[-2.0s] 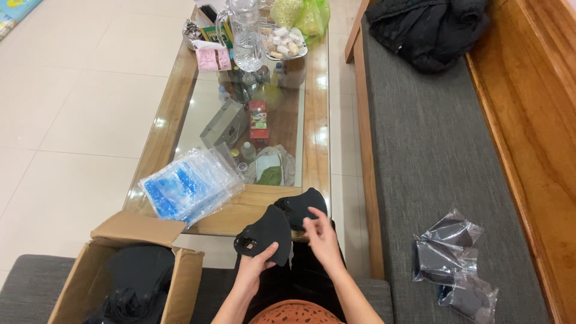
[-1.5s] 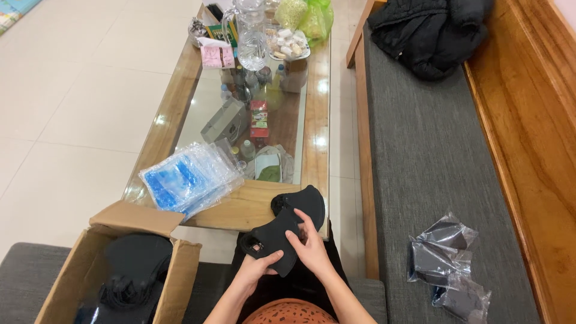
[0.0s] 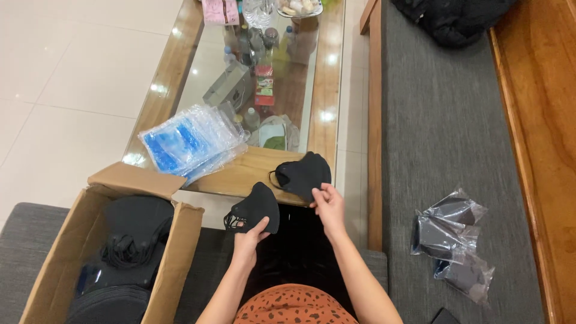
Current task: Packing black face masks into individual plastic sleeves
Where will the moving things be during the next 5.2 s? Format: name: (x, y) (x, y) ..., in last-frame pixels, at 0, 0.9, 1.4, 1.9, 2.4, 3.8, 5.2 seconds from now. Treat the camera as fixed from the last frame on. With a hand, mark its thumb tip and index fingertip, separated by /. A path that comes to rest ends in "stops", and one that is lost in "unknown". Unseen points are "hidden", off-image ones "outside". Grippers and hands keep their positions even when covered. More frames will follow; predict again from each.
bunch of black face masks: (255, 212) (270, 209) (270, 210) (271, 211) (275, 214) (259, 209) (277, 207)
left hand: (265, 218)/(253, 207) (280, 218)/(273, 205) (279, 219)/(272, 206) (278, 218)/(275, 206) (282, 222)/(279, 212) (271, 213)/(262, 204) (284, 213)/(282, 201)
right hand: (314, 189)/(318, 187) (308, 188)/(313, 171) (308, 188)/(313, 171) (298, 193)/(302, 176) (287, 204)/(287, 188) (319, 183)/(321, 178) (291, 202)/(296, 184)

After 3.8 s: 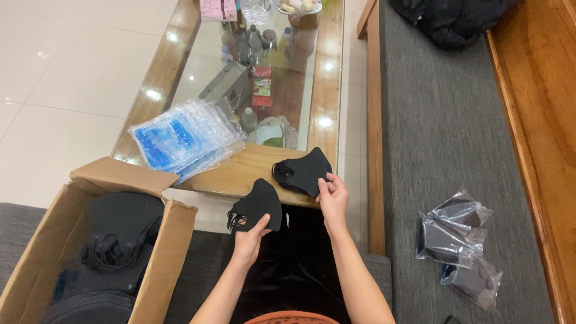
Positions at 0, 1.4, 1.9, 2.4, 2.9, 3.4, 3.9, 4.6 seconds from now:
bunch of black face masks: (257, 208) (277, 206) (274, 213) (266, 203) (269, 210) (265, 199) (264, 201) (272, 203)
black face mask: hidden hidden hidden hidden (280, 193) (305, 171) (306, 172) hidden
left hand: (270, 213)/(261, 204) (285, 213)/(282, 200) (288, 218)/(286, 205) (278, 209)/(275, 201) (282, 212)/(275, 198) (277, 206)/(268, 197) (275, 211)/(265, 195) (281, 212)/(274, 196)
right hand: (321, 181)/(324, 177) (292, 200)/(297, 181) (293, 196)/(291, 192) (285, 207)/(287, 199) (295, 197)/(289, 195) (321, 184)/(327, 177) (321, 185)/(331, 170) (301, 192)/(307, 180)

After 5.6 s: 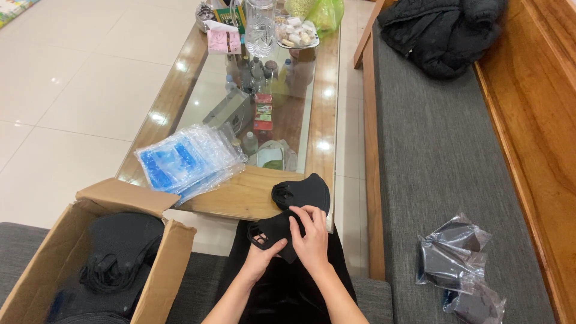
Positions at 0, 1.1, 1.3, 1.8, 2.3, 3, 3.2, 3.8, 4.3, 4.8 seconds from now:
bunch of black face masks: (275, 234) (268, 227) (262, 220) (264, 222) (268, 224) (270, 226) (271, 226) (274, 230) (271, 235) (263, 226)
black face mask: hidden (277, 210) (301, 194) (303, 195) (302, 195) hidden hidden hidden hidden hidden
left hand: (286, 241)/(284, 229) (279, 233)/(276, 226) (272, 225)/(259, 225) (275, 229)/(266, 222) (281, 234)/(274, 221) (278, 235)/(272, 217) (278, 234)/(273, 218) (284, 239)/(282, 224) (285, 241)/(284, 234) (275, 232)/(272, 226)
right hand: (292, 218)/(291, 208) (294, 219)/(297, 214) (312, 212)/(314, 208) (317, 210)/(329, 201) (313, 211)/(319, 199) (312, 210)/(322, 197) (302, 214)/(307, 202) (289, 220)/(292, 202) (288, 220)/(289, 219) (282, 231)/(283, 225)

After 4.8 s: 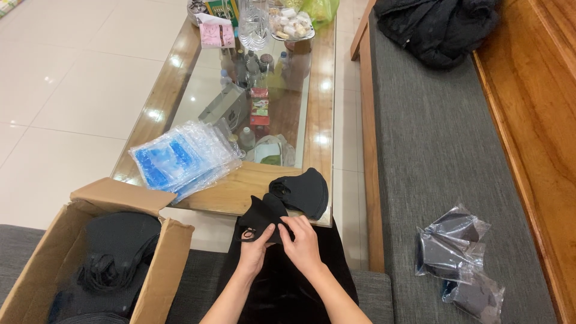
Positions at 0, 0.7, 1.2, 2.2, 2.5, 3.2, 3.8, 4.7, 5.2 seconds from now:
black face mask: (272, 209) (299, 189) (299, 189) hidden hidden hidden hidden hidden hidden
black face mask: hidden hidden hidden hidden hidden hidden (275, 209) (299, 191) (298, 191)
left hand: (273, 227)/(271, 220) (267, 226)/(261, 214) (267, 228)/(258, 213) (279, 233)/(276, 217) (278, 232)/(275, 225) (277, 230)/(277, 221) (279, 234)/(276, 226) (271, 228)/(266, 227) (275, 230)/(268, 215)
right hand: (280, 225)/(281, 219) (316, 202)/(320, 197) (316, 201)/(321, 194) (309, 206)/(313, 196) (286, 221)/(285, 211) (285, 221)/(285, 217) (283, 222)/(279, 218) (316, 202)/(322, 194) (313, 204)/(317, 195)

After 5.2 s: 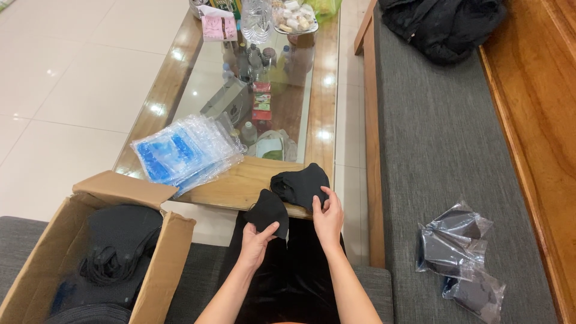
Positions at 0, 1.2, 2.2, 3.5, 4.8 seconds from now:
bunch of black face masks: (268, 214) (273, 216) (283, 189) hidden hidden
stack of black face masks: (301, 186) (301, 186) (301, 186) (299, 192) (291, 196)
left hand: (277, 224)/(271, 208) (284, 228)/(273, 229) (262, 215)/(258, 216) (278, 208)/(270, 201) (293, 206)/(298, 186)
right hand: (316, 198)/(320, 189) (319, 197)/(323, 187) (301, 198)/(302, 191) (306, 202)/(322, 195) (300, 205)/(308, 184)

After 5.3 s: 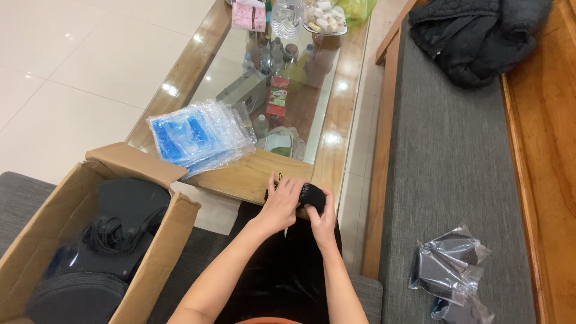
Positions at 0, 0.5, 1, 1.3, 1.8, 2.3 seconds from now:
stack of black face masks: (301, 193) (304, 195) (304, 198) (304, 198) (299, 199) (290, 205)
left hand: (297, 204)/(308, 182) (300, 206)/(310, 180) (299, 207)/(310, 182) (297, 204)/(312, 183) (292, 197)/(273, 173) (286, 197)/(277, 179)
right hand: (311, 204)/(318, 190) (310, 206)/(317, 194) (311, 209)/(318, 196) (313, 209)/(317, 193) (306, 202)/(309, 195) (292, 201)/(309, 195)

